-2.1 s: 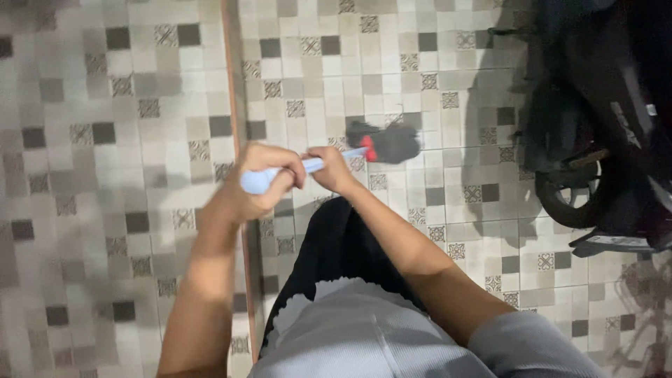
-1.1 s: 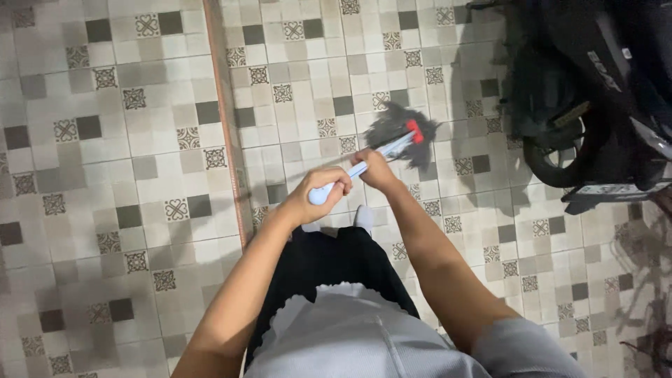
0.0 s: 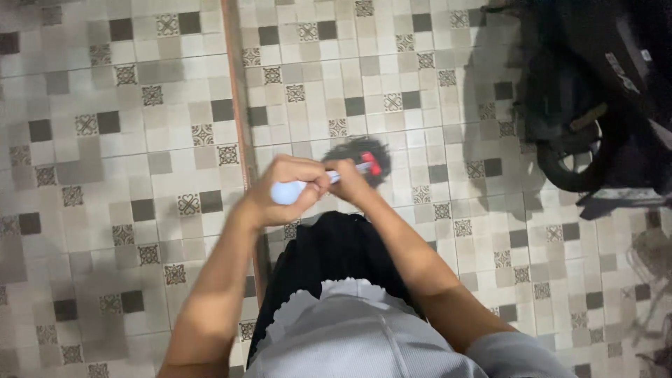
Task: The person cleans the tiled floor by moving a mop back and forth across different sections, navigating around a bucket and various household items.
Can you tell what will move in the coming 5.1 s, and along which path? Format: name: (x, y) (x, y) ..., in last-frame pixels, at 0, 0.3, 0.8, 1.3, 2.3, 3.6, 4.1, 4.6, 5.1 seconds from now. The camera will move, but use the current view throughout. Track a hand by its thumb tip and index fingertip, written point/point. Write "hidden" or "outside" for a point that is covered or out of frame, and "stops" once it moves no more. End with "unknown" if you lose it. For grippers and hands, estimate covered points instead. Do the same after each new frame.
string mop with light blue handle: (336, 175) (406, 169) (294, 196) (346, 230) (327, 298) (334, 315) (381, 315) (416, 280) outside
left hand: (313, 189)/(319, 191) (358, 212)/(357, 214) (277, 208)/(275, 213) (360, 269)/(363, 270) (363, 337)/(355, 340) (363, 366)/(352, 374) outside (382, 357)/(389, 358) outside
right hand: (321, 186)/(319, 171) (368, 181)/(373, 182) (253, 204)/(251, 196) (327, 234)/(326, 224) (298, 280)/(290, 273) (295, 295)/(289, 289) (351, 296)/(344, 281) (371, 269)/(375, 269) (291, 353)/(284, 348)

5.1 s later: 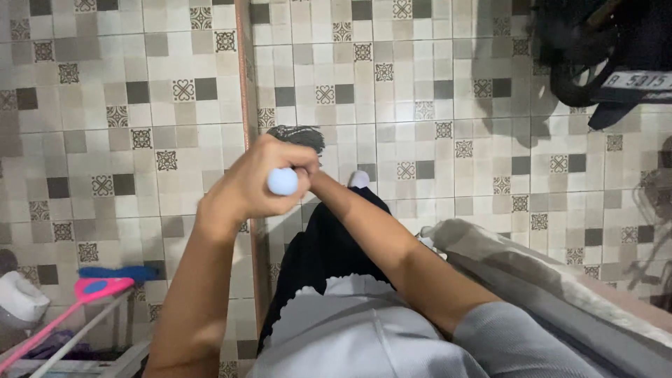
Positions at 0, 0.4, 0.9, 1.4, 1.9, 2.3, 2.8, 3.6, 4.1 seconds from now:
string mop with light blue handle: (286, 168) (353, 186) (389, 157) (296, 193) (416, 166) (372, 174) (304, 218) (428, 227) (291, 365)
left hand: (304, 180)/(305, 180) (340, 219)/(343, 224) (339, 187)/(342, 191) (322, 209)/(322, 210) (377, 207)/(381, 210) (310, 192)/(317, 198) (330, 245)/(330, 245) (389, 285)/(395, 285) outside
right hand: (266, 167)/(260, 163) (340, 188)/(346, 182) (349, 161)/(352, 162) (278, 188)/(271, 181) (380, 172)/(381, 173) (332, 173)/(332, 171) (290, 215)/(280, 202) (391, 223)/(394, 222) (282, 332)/(290, 321)

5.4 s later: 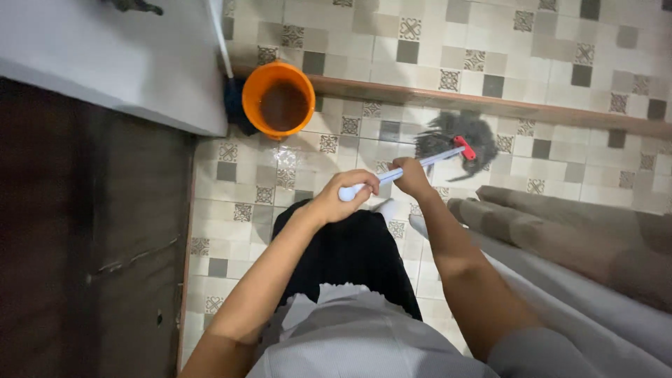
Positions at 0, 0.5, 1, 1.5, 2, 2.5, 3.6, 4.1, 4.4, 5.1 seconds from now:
string mop with light blue handle: (424, 163) (252, 195) (361, 226) (381, 230) (153, 265) (201, 287) (124, 307) (294, 279) (335, 275) (152, 310)
left hand: (369, 190)/(373, 191) (232, 224)/(239, 226) (346, 266)/(347, 265) (331, 276)/(336, 275) (122, 346)/(123, 346) (132, 355)/(138, 357) (102, 367)/(97, 369) (219, 351)/(218, 351) (262, 335)/(262, 335) outside
right hand: (386, 167)/(394, 172) (246, 193)/(246, 185) (345, 217)/(347, 207) (351, 216)/(356, 218) (165, 249)/(174, 242) (207, 268)/(214, 253) (148, 266)/(142, 259) (279, 265)/(281, 261) (312, 255)/(319, 259) (183, 272)/(169, 265)

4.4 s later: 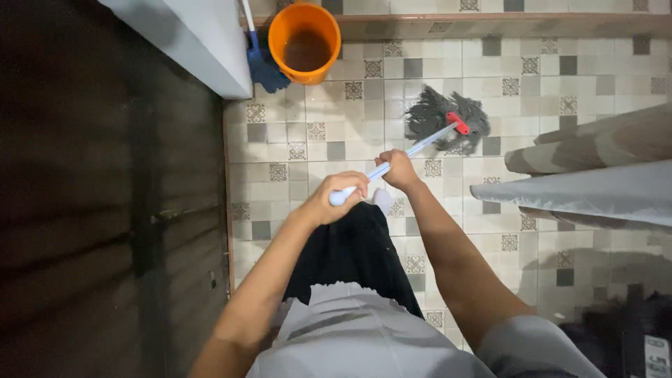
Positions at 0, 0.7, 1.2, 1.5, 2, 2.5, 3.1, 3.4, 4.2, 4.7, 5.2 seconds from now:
string mop with light blue handle: (411, 151) (253, 168) (359, 170) (394, 157) (219, 193) (323, 213) (388, 219) (285, 278) (434, 236) (296, 282) (272, 313)
left hand: (359, 192)/(359, 192) (276, 179)/(278, 177) (340, 192)/(350, 195) (339, 193)/(344, 193) (209, 211)/(212, 215) (303, 253)/(305, 259) (337, 272)/(345, 274) (306, 319)/(311, 314) (398, 282)/(407, 281) (279, 339)/(283, 344) (301, 364)/(296, 362)
right hand: (372, 160)/(380, 165) (262, 163)/(246, 160) (346, 180)/(352, 168) (362, 167)/(365, 166) (211, 200)/(207, 193) (308, 210)/(310, 202) (343, 217)/(348, 217) (274, 268)/(261, 252) (395, 228)/(400, 229) (281, 264)/(280, 260) (275, 300)/(266, 289)

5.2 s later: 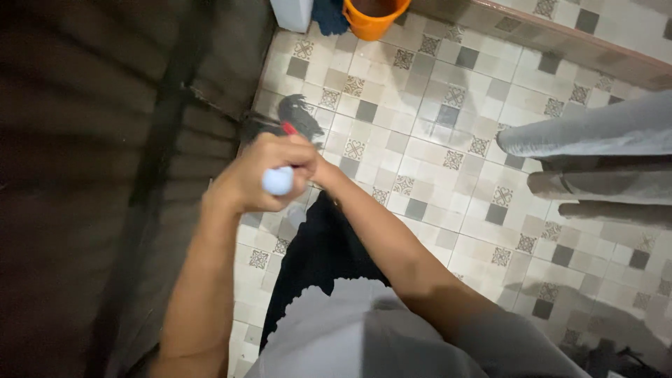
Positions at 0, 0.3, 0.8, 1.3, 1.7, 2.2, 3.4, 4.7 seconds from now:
string mop with light blue handle: (281, 158) (354, 182) (312, 197) (200, 222) (326, 247) (294, 223) (324, 241) (307, 239)
left hand: (305, 175)/(301, 174) (323, 186)/(325, 190) (226, 216)/(230, 222) (191, 283)/(186, 280) (256, 287)/(256, 288) (208, 263)/(207, 259) (239, 262)/(242, 258) (213, 266)/(221, 266)
right hand: (281, 172)/(276, 160) (345, 182)/(341, 174) (287, 181)/(291, 185) (205, 201)/(217, 204) (308, 225)/(315, 235) (269, 206)/(273, 207) (305, 215)/(308, 218) (288, 223)/(289, 220)

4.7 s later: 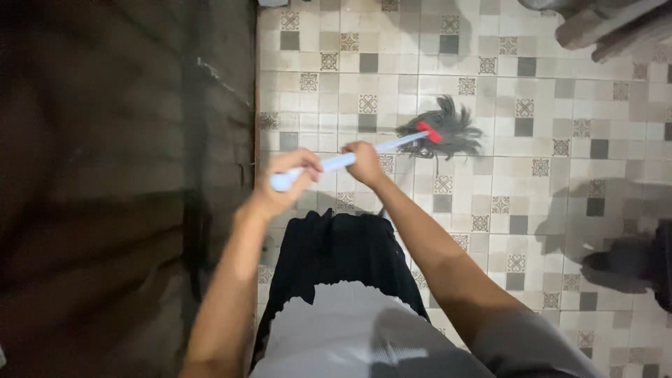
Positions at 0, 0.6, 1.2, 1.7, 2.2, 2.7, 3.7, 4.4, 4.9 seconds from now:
string mop with light blue handle: (380, 147) (298, 144) (440, 172) (335, 182) (404, 249) (459, 247) (392, 266) (406, 251) (345, 274)
left hand: (312, 172)/(319, 171) (294, 155)/(303, 151) (399, 187)/(405, 190) (351, 203)/(354, 206) (430, 316)/(430, 313) (427, 299)/(431, 291) (390, 334)/(393, 329) (377, 313)/(379, 313) (382, 344)/(385, 334)
right hand: (345, 157)/(344, 155) (279, 154)/(273, 142) (394, 166)/(398, 166) (299, 173)/(296, 159) (369, 230)/(372, 219) (407, 228)/(411, 225) (364, 246)/(367, 235) (356, 230)/(357, 223) (316, 259)/(309, 242)

